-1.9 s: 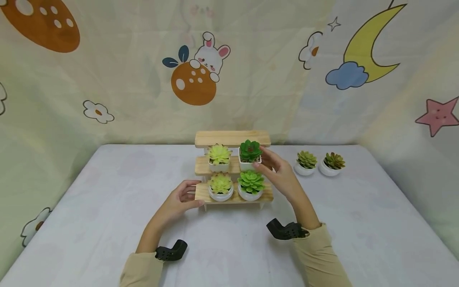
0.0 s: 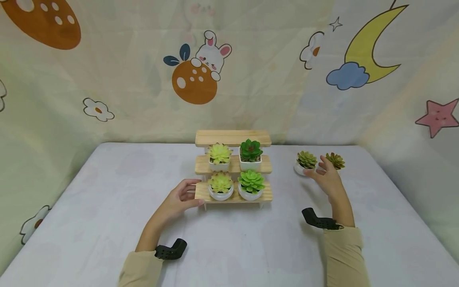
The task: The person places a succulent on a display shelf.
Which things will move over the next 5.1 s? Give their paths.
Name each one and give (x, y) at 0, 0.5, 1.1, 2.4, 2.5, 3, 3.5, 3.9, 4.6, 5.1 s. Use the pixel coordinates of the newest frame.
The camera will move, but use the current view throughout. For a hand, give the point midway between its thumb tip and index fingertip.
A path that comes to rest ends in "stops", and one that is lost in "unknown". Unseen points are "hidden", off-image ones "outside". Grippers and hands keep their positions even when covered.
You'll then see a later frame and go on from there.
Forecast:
olive-green succulent in round white pot: (306, 163) (306, 163) (304, 163) (298, 166) (299, 166) (299, 163) (300, 154) (295, 147) (282, 140) (259, 125)
right hand: (316, 161) (313, 164) (311, 165) (303, 167) (303, 167) (303, 164) (304, 155) (297, 150) (282, 144) (261, 129)

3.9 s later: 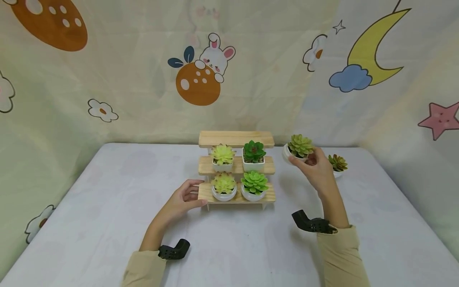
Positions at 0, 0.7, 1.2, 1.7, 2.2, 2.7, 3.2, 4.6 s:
olive-green succulent in round white pot: (298, 148) (286, 141) (263, 126) (236, 122) (228, 127) (224, 127) stops
right hand: (300, 151) (286, 145) (264, 130) (239, 126) (230, 131) (226, 132) (226, 133) (303, 144)

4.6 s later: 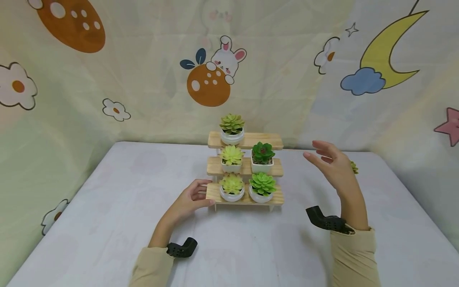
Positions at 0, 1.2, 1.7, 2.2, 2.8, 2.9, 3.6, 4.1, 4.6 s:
reddish-brown succulent in round white pot: (353, 168) (353, 168) (341, 169) (330, 170) (330, 170) (329, 169) (324, 147) (306, 138) (295, 136)
right hand: (312, 146) (357, 168) (351, 170) (336, 170) (336, 170) (335, 170) (324, 149) (307, 140) (299, 138)

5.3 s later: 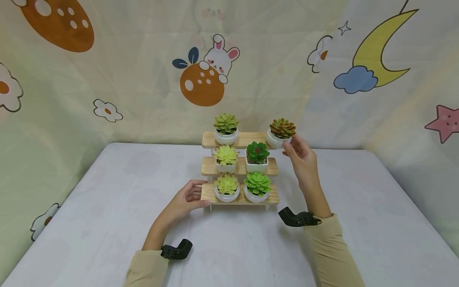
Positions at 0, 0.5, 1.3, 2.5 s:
reddish-brown succulent in round white pot: (280, 133) (273, 131) (259, 129) (257, 129)
right hand: (290, 137) (283, 134) (272, 134) (293, 130)

